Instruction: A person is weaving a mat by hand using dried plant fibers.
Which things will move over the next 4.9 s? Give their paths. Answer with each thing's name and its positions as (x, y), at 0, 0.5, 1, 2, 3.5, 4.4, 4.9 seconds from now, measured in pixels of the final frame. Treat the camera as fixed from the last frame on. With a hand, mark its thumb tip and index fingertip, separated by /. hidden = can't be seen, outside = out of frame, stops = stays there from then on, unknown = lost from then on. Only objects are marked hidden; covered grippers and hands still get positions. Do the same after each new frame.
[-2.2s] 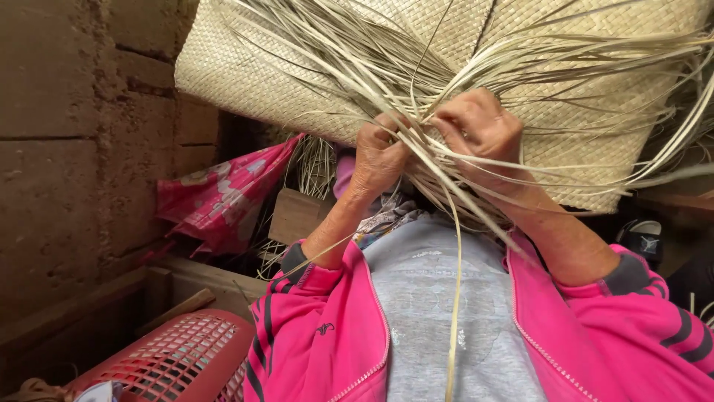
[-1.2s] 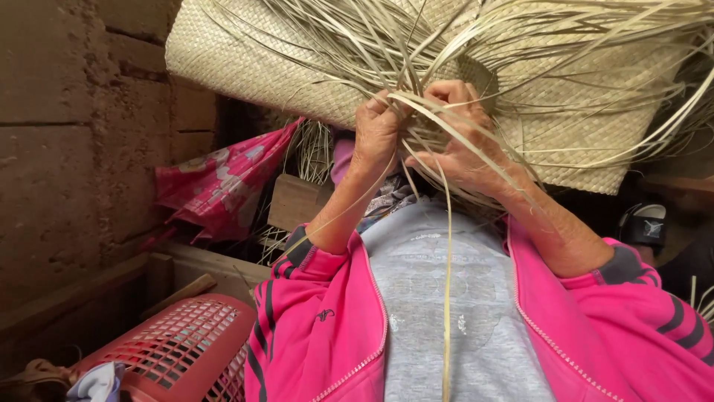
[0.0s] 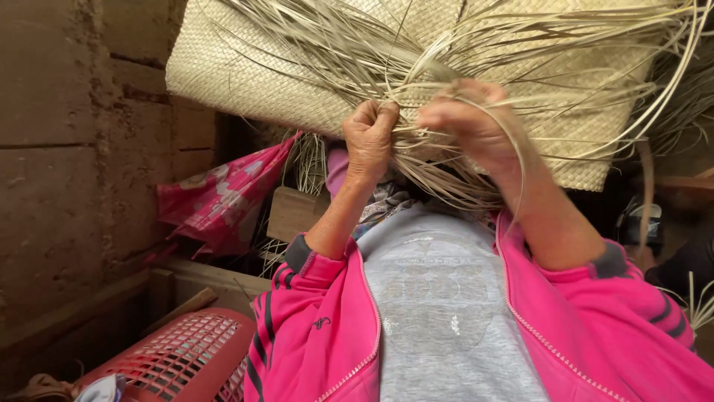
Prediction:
small woven piece with long loose fiber strands: (435, 92) (437, 105) (434, 110) (429, 109) (479, 84) (470, 87) (471, 92)
left hand: (395, 106)/(388, 122) (398, 112)/(391, 133) (397, 111)/(390, 123) (391, 136)/(390, 134) (411, 105)/(414, 98) (434, 112)/(424, 111) (422, 123)/(415, 126)
right hand: (427, 112)/(435, 116) (635, 116)/(711, 133) (434, 170)/(441, 159) (536, 84)/(619, 22) (379, 125)/(389, 133) (403, 134)/(407, 139) (440, 140)/(443, 143)

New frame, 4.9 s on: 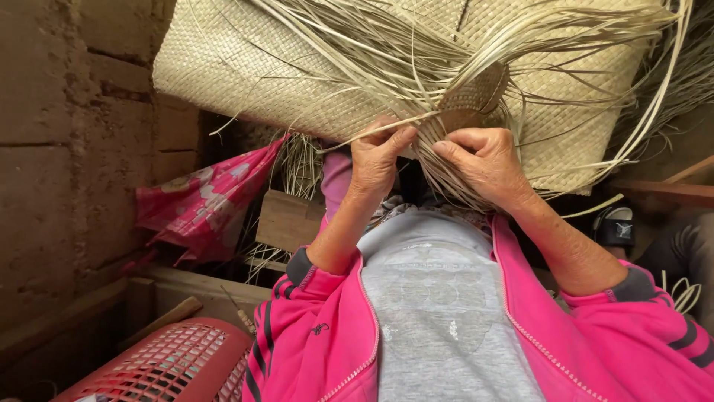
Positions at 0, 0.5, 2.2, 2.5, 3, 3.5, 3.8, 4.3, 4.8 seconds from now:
small woven piece with long loose fiber strands: (466, 100) (470, 99) (461, 105) (456, 95) (453, 90) (457, 88) stops
left hand: (418, 130)/(410, 132) (413, 155)/(407, 156) (408, 138)/(409, 134) (409, 139)/(411, 137) (410, 138)/(416, 132) (414, 138)/(414, 136) (408, 128)/(413, 133) (412, 131)/(413, 126) (410, 130)/(412, 127)

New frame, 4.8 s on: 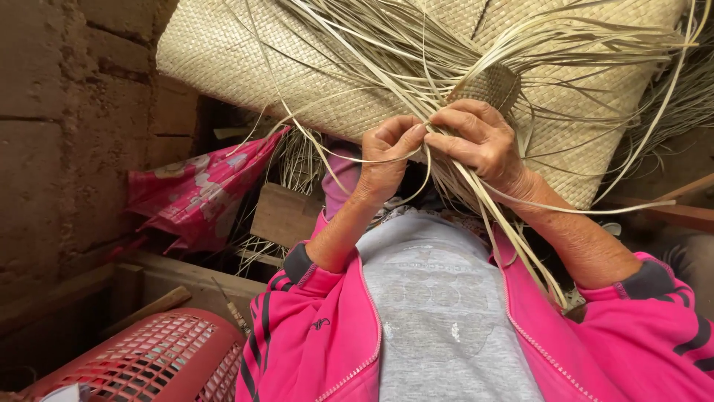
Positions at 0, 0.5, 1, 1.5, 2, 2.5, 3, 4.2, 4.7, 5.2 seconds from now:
left hand: (423, 128)/(424, 126) (432, 135)/(434, 132) (429, 135)/(431, 135) (435, 135)/(435, 133) (431, 133)/(433, 130) (433, 133)/(433, 132) (438, 135)/(438, 132) (434, 130)/(434, 132) (438, 131)/(438, 130) (443, 134)/(442, 134)
right hand: (425, 148)/(424, 139) (426, 128)/(425, 117) (441, 149)/(436, 141) (428, 127)/(428, 121) (442, 144)/(439, 143) (441, 145)/(441, 143) (436, 138)/(436, 137) (434, 129)/(433, 127) (443, 130)/(441, 130) (446, 124)/(443, 123)

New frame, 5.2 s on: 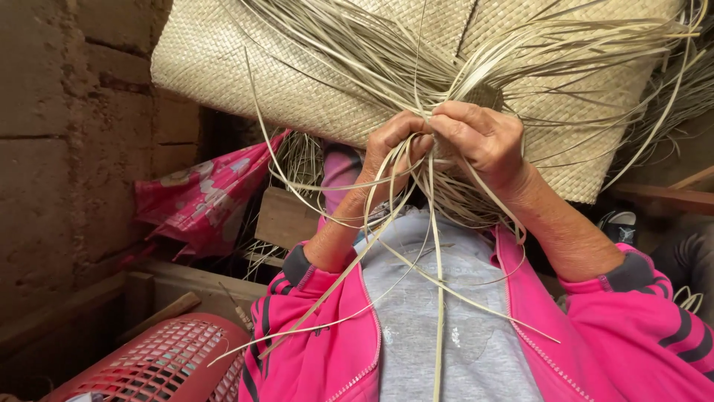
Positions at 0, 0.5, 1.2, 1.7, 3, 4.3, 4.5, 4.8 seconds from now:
small woven piece with long loose fiber strands: (466, 100) (457, 99) (459, 110) (461, 107) (449, 102) (455, 107) (460, 76) (435, 73)
left hand: (433, 135)/(432, 135) (430, 134)/(427, 135) (419, 127)/(420, 133) (415, 120)/(414, 122) (414, 115)/(409, 110) (420, 119)/(418, 120) (422, 86)/(417, 90) (399, 72)/(391, 78)
right hand: (434, 126)/(431, 124) (422, 119)/(423, 110) (440, 168)/(446, 169) (369, 188)/(395, 119) (430, 163)/(444, 133) (425, 145)/(437, 150) (407, 156)/(437, 137) (507, 165)/(532, 144)

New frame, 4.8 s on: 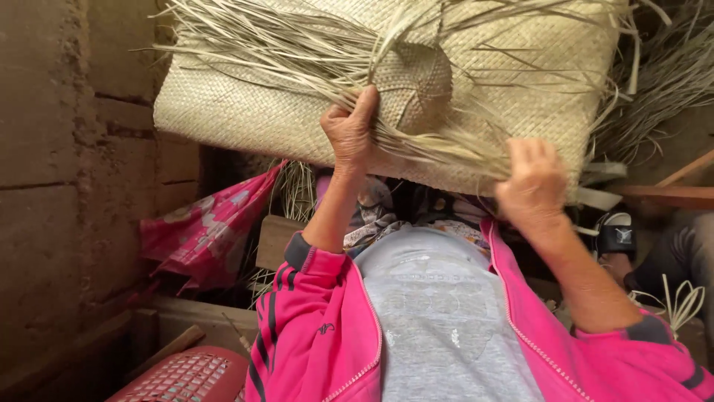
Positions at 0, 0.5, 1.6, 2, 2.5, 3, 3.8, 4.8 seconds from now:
small woven piece with long loose fiber strands: (411, 87) (425, 99) (425, 102) (423, 103) (424, 119) stops
left hand: (376, 89)/(369, 94) (416, 123)/(410, 122) (413, 143)/(403, 132) (406, 140)/(403, 137) (399, 132)/(400, 134) (387, 152)/(392, 161) (390, 157)/(387, 156) (399, 149)/(398, 147)
right hand: (489, 168)/(510, 146) (460, 171)/(468, 125) (409, 135)/(397, 126) (402, 144)/(403, 135) (411, 149)/(411, 152) (407, 150)/(413, 155) (403, 152)/(406, 157) (410, 196)/(397, 164)

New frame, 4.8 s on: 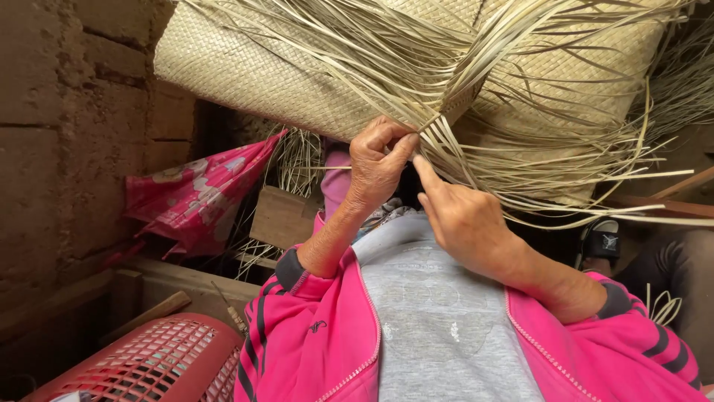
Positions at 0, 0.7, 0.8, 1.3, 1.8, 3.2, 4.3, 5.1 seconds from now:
right hand: (426, 191)/(417, 156) (429, 136)/(423, 122) (408, 138)/(409, 125) (421, 159)/(421, 149) (418, 151)/(422, 146) (423, 147)/(424, 141) (428, 152)/(425, 147) (418, 143)/(418, 132)

